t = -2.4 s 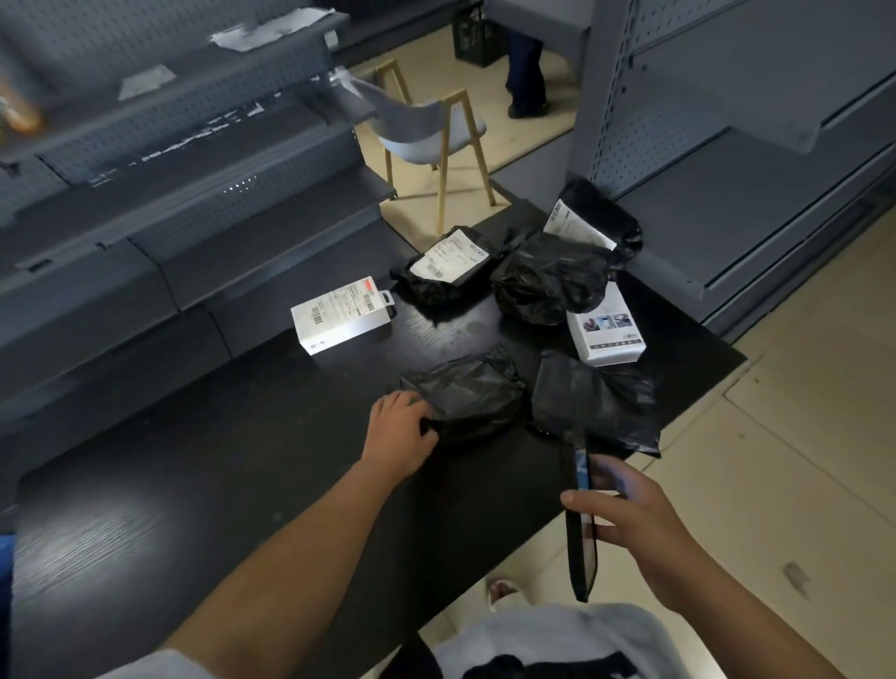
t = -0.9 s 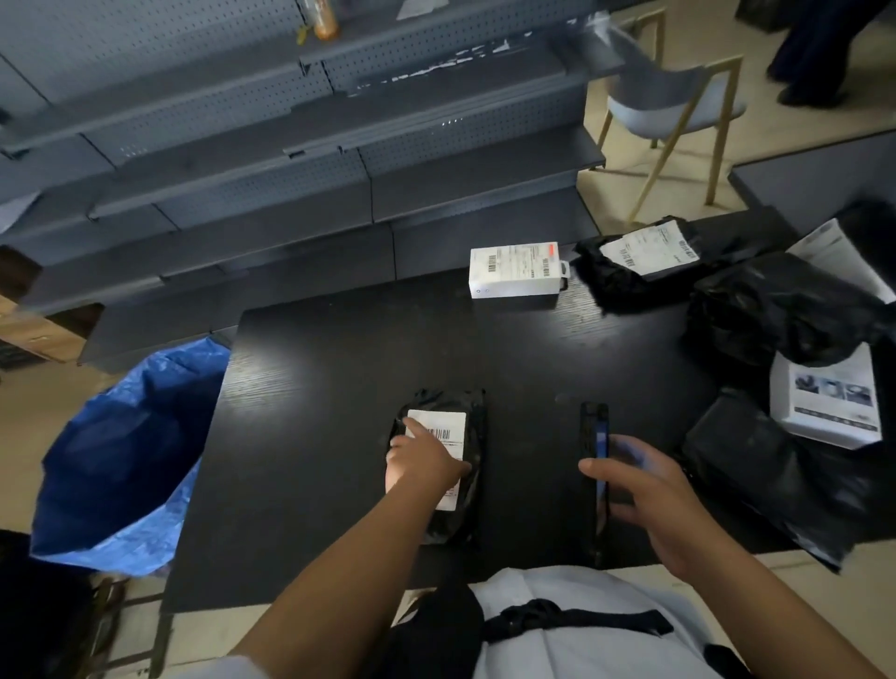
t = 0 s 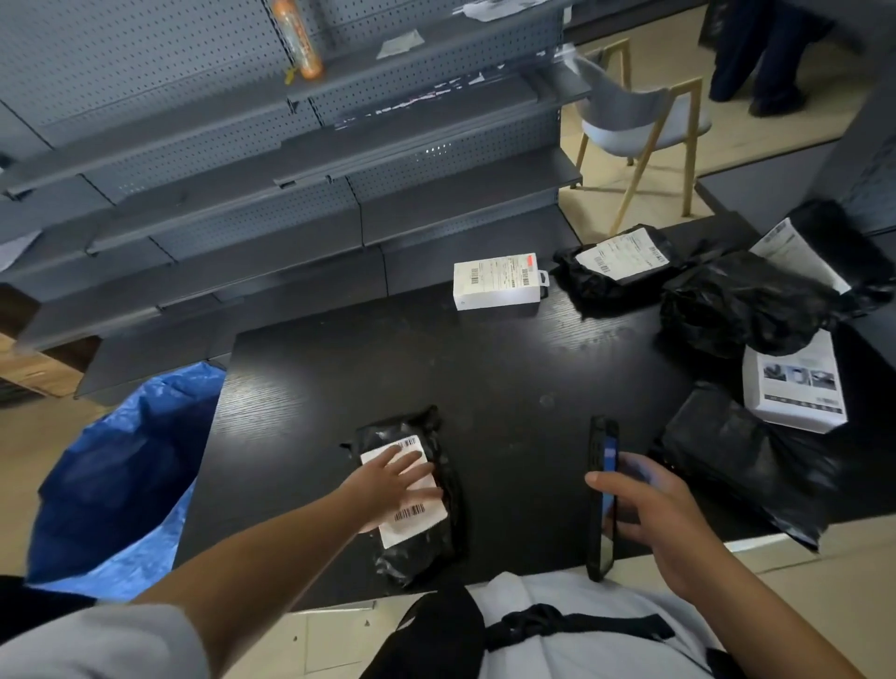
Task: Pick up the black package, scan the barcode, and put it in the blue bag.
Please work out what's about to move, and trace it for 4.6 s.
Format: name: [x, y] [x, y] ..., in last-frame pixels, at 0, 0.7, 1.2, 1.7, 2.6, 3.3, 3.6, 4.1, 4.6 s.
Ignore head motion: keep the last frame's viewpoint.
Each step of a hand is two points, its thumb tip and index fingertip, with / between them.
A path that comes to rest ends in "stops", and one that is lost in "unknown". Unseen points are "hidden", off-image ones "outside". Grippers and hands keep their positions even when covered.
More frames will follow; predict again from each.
black handheld barcode scanner: [602, 498] [514, 508] [471, 559] [433, 595] [472, 539] [469, 466] [389, 464] [296, 495] [377, 527]
black plastic package with white label: [405, 494] [405, 494] [399, 495] [393, 496] [390, 498] [368, 490] [260, 517] [68, 463] hidden
left hand: [386, 501]/[443, 479] [402, 535]/[389, 486] [397, 536]/[395, 484] [387, 537]/[391, 485] [406, 516]/[386, 471] [384, 512]/[336, 467] [279, 527]/[226, 501] [77, 481]/[34, 462] [312, 494]/[318, 483]
right hand: [584, 476]/[600, 447] [492, 498]/[513, 473] [428, 576]/[468, 537] [397, 599]/[427, 562] [440, 522]/[471, 520] [441, 459]/[456, 444] [359, 460]/[380, 441] [256, 499]/[304, 462] [353, 510]/[384, 487]

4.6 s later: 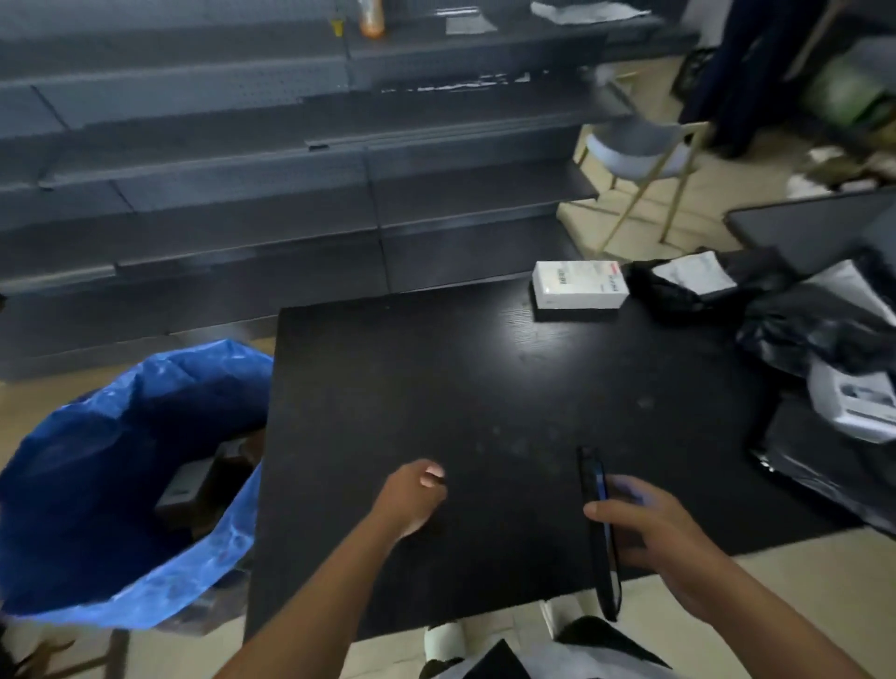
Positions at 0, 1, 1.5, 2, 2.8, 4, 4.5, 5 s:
black handheld barcode scanner: [601, 532] outside outside [808, 456] [760, 480] [656, 522] [699, 567] [700, 562]
flat black plastic package with white label: [832, 465] [854, 462] [841, 458] [657, 399] [588, 466] [533, 472] stops
left hand: [438, 496]/[443, 484] [827, 451]/[761, 424] [761, 433]/[764, 434] [604, 407]/[609, 410] [567, 499]/[577, 486] [509, 501]/[509, 436] [563, 511]/[535, 442] [563, 517]/[537, 445]
right hand: [579, 514]/[581, 489] outside outside [803, 442]/[781, 423] [755, 464]/[726, 443] [648, 496]/[647, 478] [640, 565]/[681, 544] [647, 566]/[677, 541]

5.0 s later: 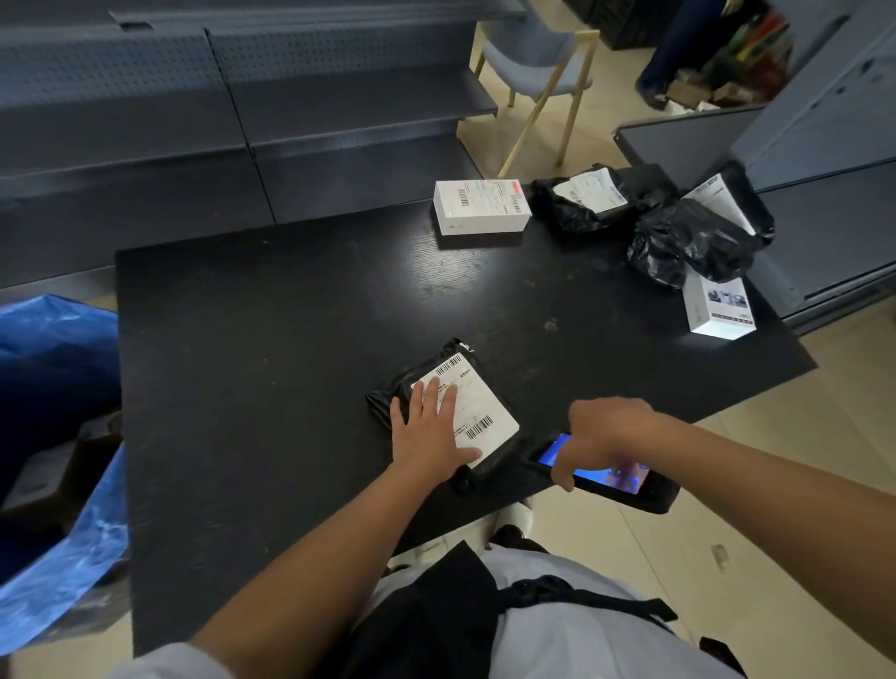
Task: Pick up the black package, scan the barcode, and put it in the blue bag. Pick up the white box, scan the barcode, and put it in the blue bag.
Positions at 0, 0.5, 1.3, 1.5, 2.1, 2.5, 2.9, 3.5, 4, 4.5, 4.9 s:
black handheld barcode scanner: [603, 470] [594, 448] [483, 414] [444, 418] [550, 406] [709, 419] [850, 424] [872, 409] [734, 355] [674, 341] [670, 363]
flat black plastic package with white label: [451, 413] [431, 418] [248, 476] outside hidden hidden hidden hidden hidden hidden hidden
white box with hang tab and printed photos: [718, 304] [718, 304] [718, 304] [718, 304] [718, 304] [718, 304] [723, 300] [691, 323] [597, 363] [493, 375] [492, 374]
left hand: [479, 447]/[449, 380] [445, 440]/[422, 387] [306, 487]/[211, 472] [70, 480]/outside [383, 425]/[385, 409] [611, 392]/[608, 378] [768, 328]/[705, 296] [733, 359]/[690, 307] [636, 394]/[591, 351] [526, 410]/[507, 400] [533, 379]/[484, 361]
right hand: [558, 483]/[583, 455] [567, 443]/[574, 436] [461, 417]/[442, 375] [424, 428]/[402, 379] [545, 398]/[530, 367] [706, 393]/[697, 383] [850, 399]/[833, 399] [889, 384]/[853, 388] [731, 334]/[721, 324] [679, 326]/[644, 307] [667, 343]/[646, 324]

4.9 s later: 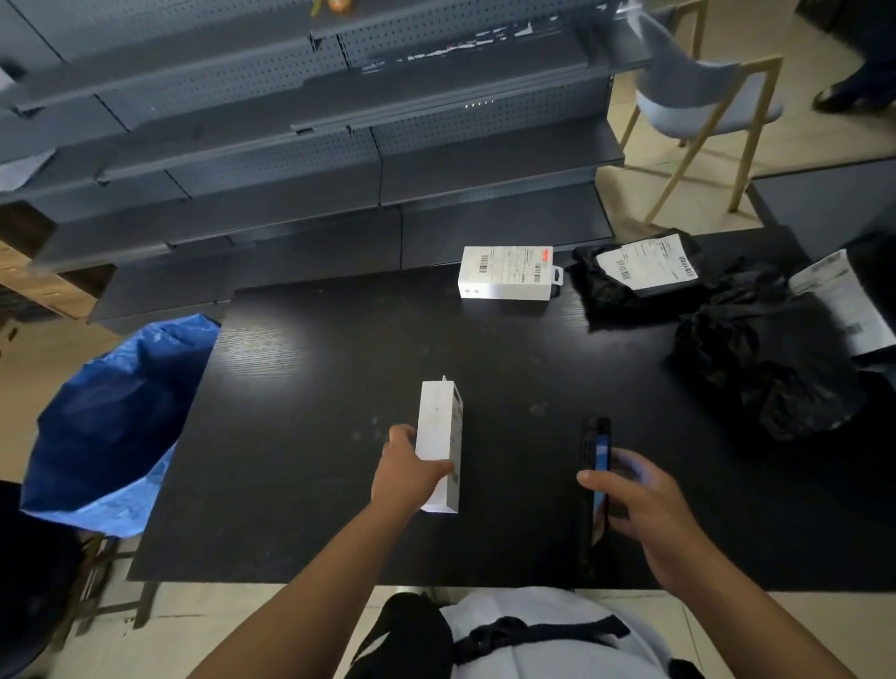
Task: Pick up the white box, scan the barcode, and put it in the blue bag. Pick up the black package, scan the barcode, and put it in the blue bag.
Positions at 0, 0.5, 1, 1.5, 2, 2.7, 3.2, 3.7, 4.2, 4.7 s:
black handheld barcode scanner: [594, 494] [530, 513] [437, 554] [408, 570] [412, 558] [371, 492] [266, 470] [420, 476] [728, 573] outside
white box with hang tab and printed photos: [440, 445] [410, 450] [409, 455] [414, 453] [392, 466] [295, 493] [65, 415] hidden hidden hidden
left hand: [456, 463]/[416, 431] [379, 476]/[378, 458] [379, 451]/[367, 416] [382, 453]/[375, 412] [375, 455]/[373, 413] [306, 537]/[263, 489] [72, 427]/[12, 403] [372, 474]/[385, 459] [639, 446]/[646, 421] [760, 431]/[809, 406]
right hand: [577, 469]/[596, 437] [509, 494]/[539, 466] [389, 551]/[441, 529] [375, 565]/[406, 546] [372, 541]/[421, 537] [348, 480]/[363, 459] [236, 466]/[259, 438] [389, 462]/[435, 435] [724, 539]/[740, 522] outside

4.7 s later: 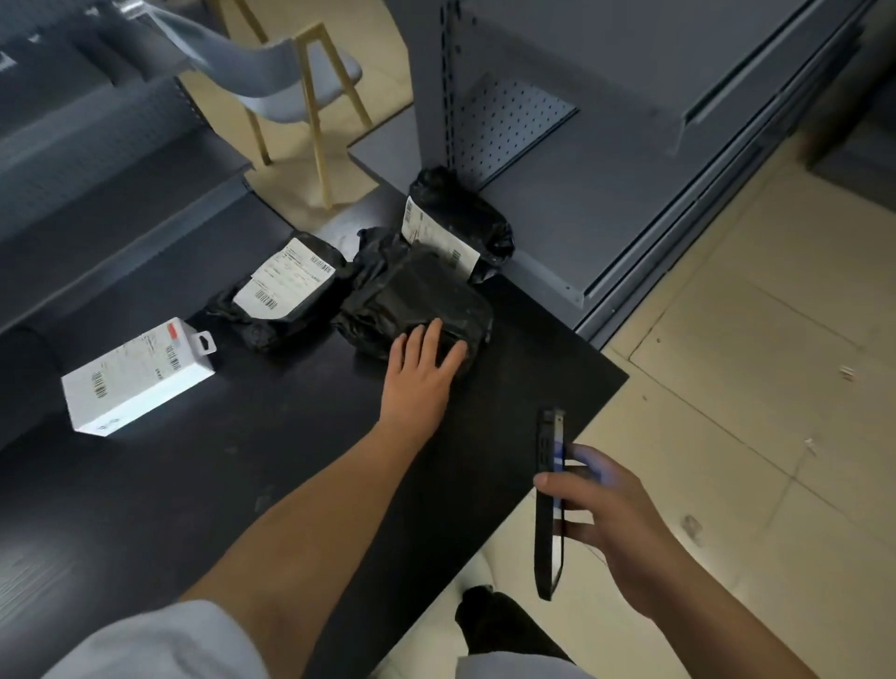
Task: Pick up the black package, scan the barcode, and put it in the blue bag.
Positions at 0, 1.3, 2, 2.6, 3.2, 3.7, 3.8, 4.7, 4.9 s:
black handheld barcode scanner: [549, 504] [358, 524] [340, 592] [288, 635] outside outside outside outside outside
black plastic package with white label: [419, 309] [259, 583] [247, 570] [185, 616] [190, 609] [183, 619] [178, 628] outside outside
left hand: [441, 385]/[456, 341] [165, 646]/[166, 588] [235, 608]/[223, 527] outside/[131, 663] [179, 668]/[156, 610] outside/[149, 621] outside/[146, 630] outside outside
right hand: [523, 476]/[537, 446] [327, 522]/[341, 481] [307, 593]/[332, 535] [251, 637]/[267, 595] outside outside outside outside outside

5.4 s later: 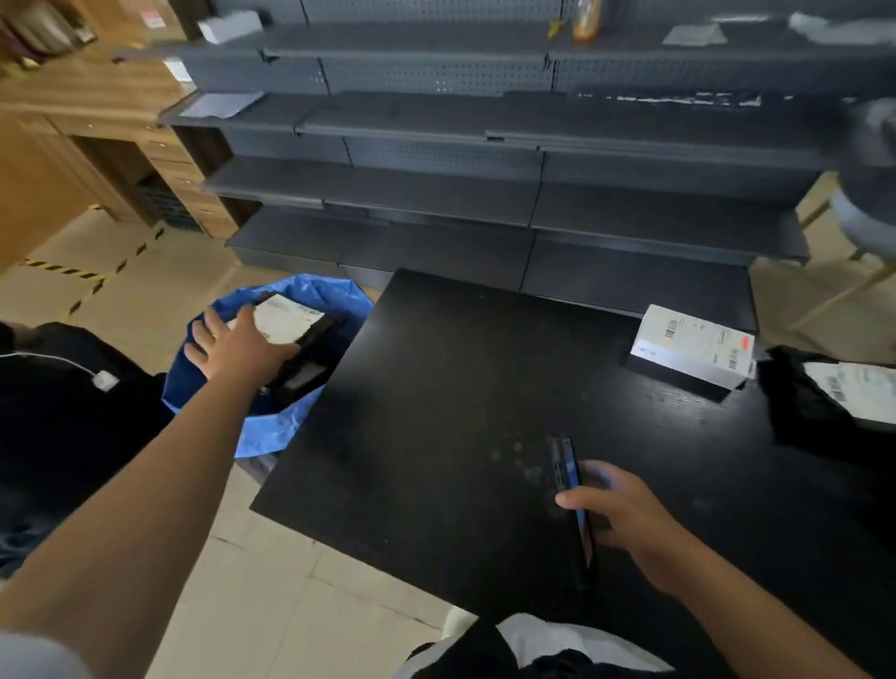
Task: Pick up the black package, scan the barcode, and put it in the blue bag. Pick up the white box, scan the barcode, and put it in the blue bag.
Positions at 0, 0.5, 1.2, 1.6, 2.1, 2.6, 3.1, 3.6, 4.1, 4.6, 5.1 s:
black handheld barcode scanner: [574, 512] [650, 547] [835, 536] [860, 493] [829, 496] [723, 519] [714, 558] [672, 612] [662, 640] [667, 640] [650, 566]
white box with hang tab and shipping label: [693, 346] [693, 346] [693, 346] [694, 344] [654, 374] [561, 495] [553, 499] [553, 499] [553, 500] [531, 506] [519, 506]
left hand: [296, 349]/[249, 312] [525, 433]/[534, 425] [678, 392]/[698, 344] [669, 367]/[698, 315] [676, 394]/[619, 350] [598, 498]/[517, 488] [540, 478]/[516, 432] [537, 478]/[533, 449] [538, 476]/[534, 446] [523, 477]/[532, 434] [526, 561]/[500, 478]
right hand: [545, 498]/[553, 471] [643, 522]/[658, 499] [835, 517]/[830, 504] [873, 477]/[842, 467] [835, 475]/[803, 470] [716, 502]/[701, 485] [695, 540]/[688, 521] [622, 593]/[679, 588] [601, 618]/[650, 606] [619, 604]/[663, 617] [613, 541]/[634, 542]

